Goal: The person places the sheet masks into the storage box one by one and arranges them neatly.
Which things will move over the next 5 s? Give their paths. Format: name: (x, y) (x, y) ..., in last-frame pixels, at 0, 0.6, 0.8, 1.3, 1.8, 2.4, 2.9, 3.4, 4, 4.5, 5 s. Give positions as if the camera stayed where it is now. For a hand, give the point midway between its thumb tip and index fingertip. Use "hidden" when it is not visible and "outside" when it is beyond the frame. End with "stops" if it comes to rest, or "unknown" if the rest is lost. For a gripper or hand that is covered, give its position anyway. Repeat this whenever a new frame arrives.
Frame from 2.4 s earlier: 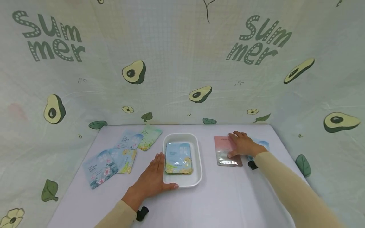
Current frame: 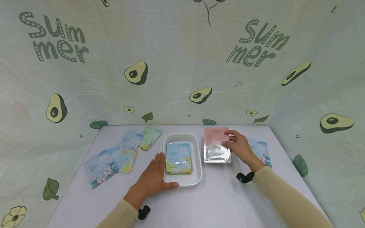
pink and silver sheet mask packet: (217, 146) (203, 143) (193, 146) (179, 153) (178, 156) stops
blue lotus sheet mask packet: (258, 152) (258, 152) (258, 152) (258, 152) (258, 152) (258, 152) (258, 152) (258, 152) (257, 152) (245, 149) (223, 151)
right hand: (226, 139) (211, 135) (201, 139) (186, 146) (184, 147) (189, 141) (214, 146) (259, 156) (264, 160) (250, 156) (227, 159)

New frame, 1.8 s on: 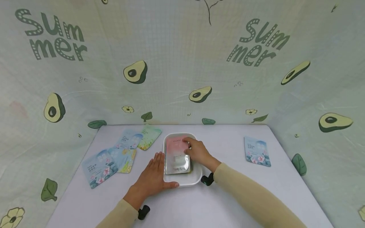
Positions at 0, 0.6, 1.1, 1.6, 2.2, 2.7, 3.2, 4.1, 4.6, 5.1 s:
blue lotus sheet mask packet: (257, 151) (257, 151) (257, 151) (257, 151) (257, 151) (245, 148) (222, 151) (214, 154) stops
right hand: (184, 147) (189, 141) (214, 145) (258, 155) (264, 159) (249, 156) (226, 159) (218, 150) (218, 152) (218, 144)

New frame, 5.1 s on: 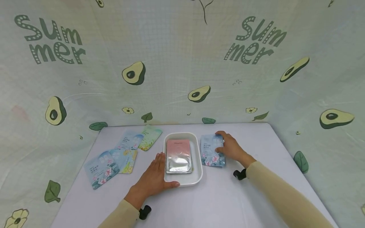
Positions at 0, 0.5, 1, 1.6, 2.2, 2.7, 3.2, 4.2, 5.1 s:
blue lotus sheet mask packet: (213, 151) (213, 151) (215, 143) (207, 140) (181, 150) (177, 155) stops
right hand: (218, 143) (220, 143) (224, 135) (215, 132) (188, 142) (183, 146) (185, 146) (196, 166) (197, 168)

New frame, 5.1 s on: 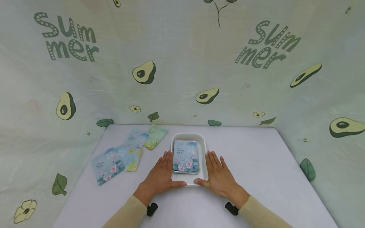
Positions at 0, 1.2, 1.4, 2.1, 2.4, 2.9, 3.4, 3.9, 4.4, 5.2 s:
green floral sheet mask packet: (155, 137) (155, 137) (155, 137) (157, 159) (157, 160) (157, 159) (156, 158) (152, 159) (151, 159) (158, 146)
left hand: (179, 170) (158, 151) (153, 152) (158, 172) (156, 154) (154, 156) (150, 156) (145, 151) (146, 153) (149, 141)

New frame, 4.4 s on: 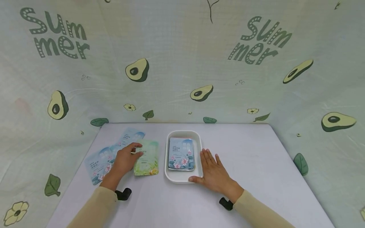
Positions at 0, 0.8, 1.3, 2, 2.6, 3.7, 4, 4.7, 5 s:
green floral sheet mask packet: (146, 158) (153, 144) (181, 149) (181, 150) stops
blue lotus sheet mask packet: (102, 165) (102, 165) (102, 165) (102, 165) (102, 165) (143, 157) (148, 158) (148, 157) (148, 150)
left hand: (141, 152) (144, 139) (175, 143) (172, 140) (131, 150) (150, 165) (148, 156) (147, 155) (146, 149)

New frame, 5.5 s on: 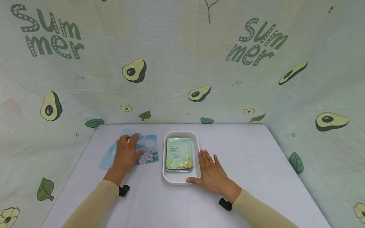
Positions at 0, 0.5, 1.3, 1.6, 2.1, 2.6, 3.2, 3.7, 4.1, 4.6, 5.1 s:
blue lotus sheet mask packet: (145, 150) (145, 150) (146, 145) (153, 144) (176, 149) (180, 152) stops
blue and yellow sheet mask packet: (116, 158) (116, 158) (116, 158) (116, 158) (116, 158) (116, 158) (116, 158) (116, 158) (119, 160) (132, 156) (145, 163)
left hand: (140, 145) (140, 145) (138, 141) (145, 140) (171, 144) (175, 147) (172, 144) (141, 149) (119, 160) (137, 159) (145, 164)

